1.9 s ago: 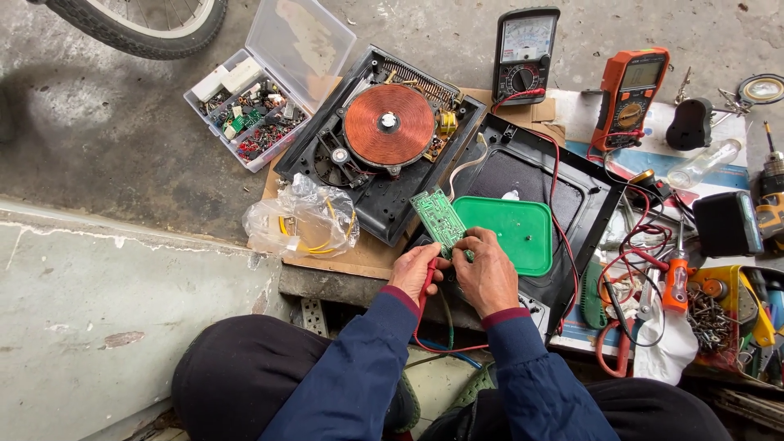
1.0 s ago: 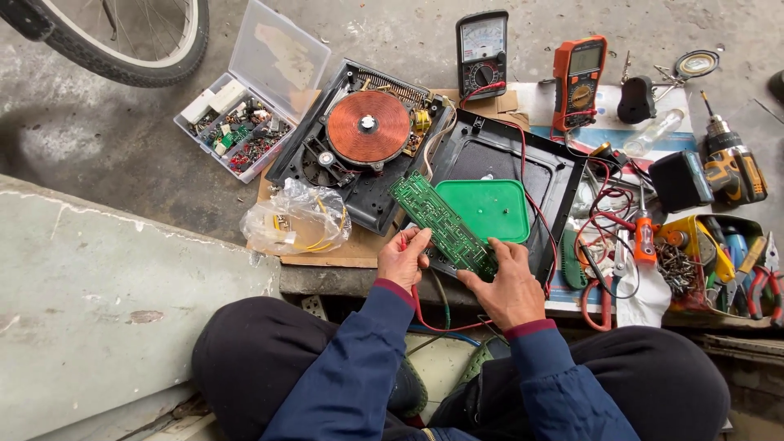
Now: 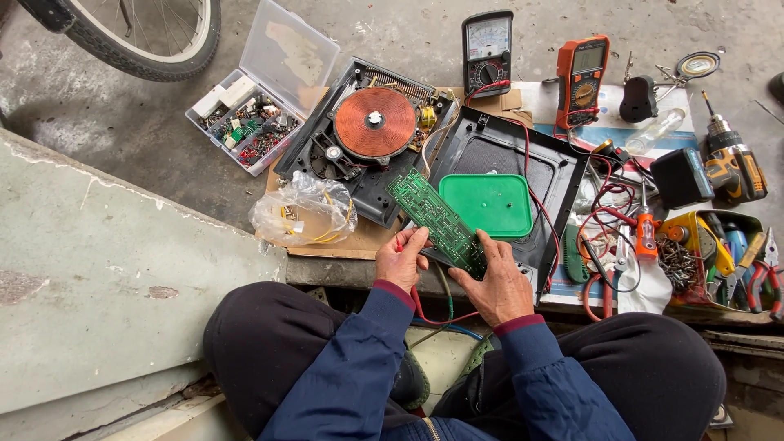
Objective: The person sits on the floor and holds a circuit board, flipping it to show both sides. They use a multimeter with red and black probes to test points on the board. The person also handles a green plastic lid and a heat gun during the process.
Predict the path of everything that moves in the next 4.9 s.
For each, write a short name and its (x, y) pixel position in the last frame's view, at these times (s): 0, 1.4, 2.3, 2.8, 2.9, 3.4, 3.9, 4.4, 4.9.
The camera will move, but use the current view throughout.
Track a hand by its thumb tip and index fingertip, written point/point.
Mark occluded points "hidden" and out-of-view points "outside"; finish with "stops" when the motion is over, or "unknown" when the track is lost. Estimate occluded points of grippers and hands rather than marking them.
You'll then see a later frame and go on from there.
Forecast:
green and brown circuit board: (442, 225) (442, 233) (444, 232) (442, 230) (440, 228) (478, 227) (482, 224) (474, 228) (466, 229)
red multimeter probe: (404, 257) (410, 263) (414, 262) (417, 268) (418, 273) (420, 254) (429, 282) (437, 308) (435, 309)
black multimeter probe: hidden hidden hidden hidden hidden hidden (486, 298) (483, 304) (469, 308)
left hand: (423, 231)/(420, 234) (426, 242)/(426, 245) (428, 241)/(428, 246) (435, 242)/(431, 243) (440, 245)/(432, 244) (438, 240)/(444, 221) (467, 249)/(474, 237) (443, 241)/(434, 259) (442, 247)/(438, 253)
right hand: (451, 272)/(478, 231) (464, 274)/(483, 233) (470, 273)/(486, 231) (467, 270)/(485, 231) (464, 270)/(482, 231) (452, 245)/(460, 243) (497, 238)/(496, 242) (488, 242)/(506, 254) (479, 244)/(479, 245)

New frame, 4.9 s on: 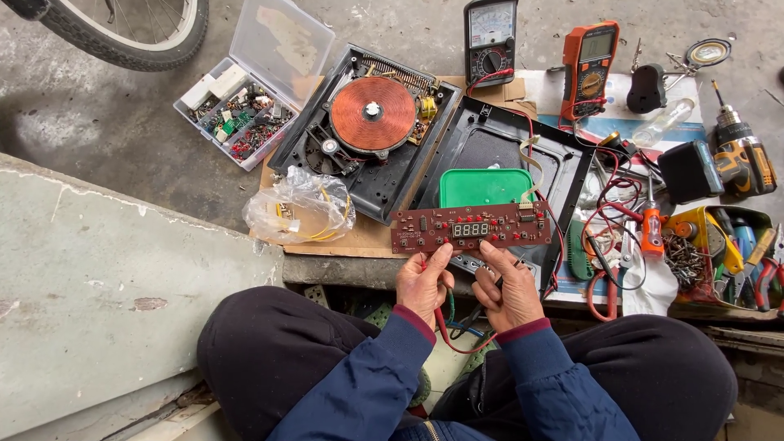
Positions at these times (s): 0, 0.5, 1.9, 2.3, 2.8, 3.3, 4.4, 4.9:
right hand: (486, 245)/(486, 247) (486, 249)/(486, 254) (478, 257)/(483, 260) (471, 256)/(487, 267) (469, 254)/(484, 270) (471, 254)/(482, 266) stops

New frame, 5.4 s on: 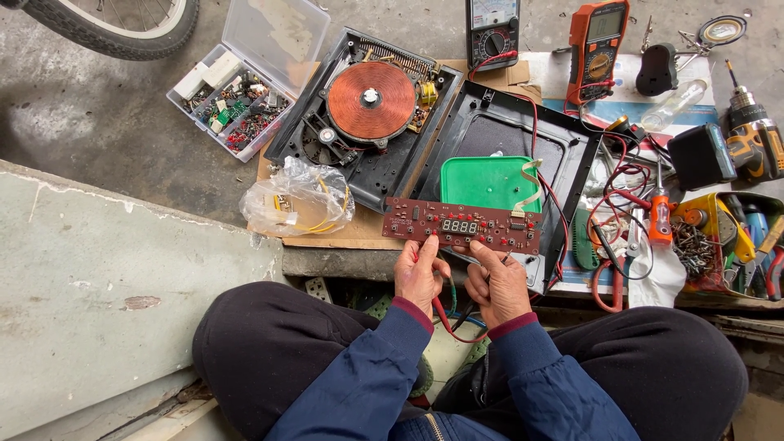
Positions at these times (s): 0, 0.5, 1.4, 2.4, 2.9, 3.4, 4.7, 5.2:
green and brown circuit board: (461, 227) (456, 226) (458, 228) (467, 223) (483, 217) (475, 193) (442, 213) (439, 207)
red multimeter probe: (436, 304) (435, 303) (435, 304) (433, 309) hidden hidden (424, 274) (422, 250)
left hand: (433, 237)/(432, 240) (442, 238)/(426, 244) (438, 236)/(426, 247) (442, 240)/(442, 254) (449, 249)/(453, 238) (446, 222)/(453, 204) (413, 229)/(418, 223) (423, 223)/(421, 227)
right hand: (474, 246)/(483, 257) (471, 248)/(469, 255) (468, 250)/(472, 253) (491, 237)/(485, 249) (501, 228)/(484, 240) (486, 218)/(466, 218) (455, 231)/(449, 221) (455, 224)/(452, 217)

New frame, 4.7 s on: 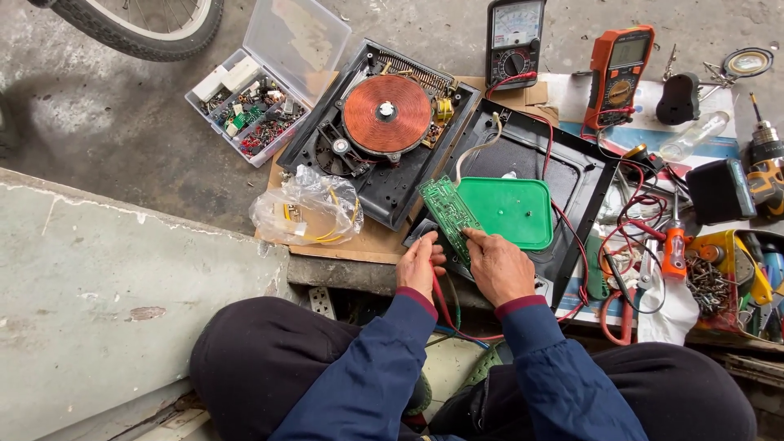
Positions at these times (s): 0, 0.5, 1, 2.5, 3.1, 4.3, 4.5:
red multimeter probe: (436, 285) (435, 260) (435, 265) stops
left hand: (428, 239)/(434, 233) (438, 234)/(436, 237) (445, 233)/(441, 230) stops

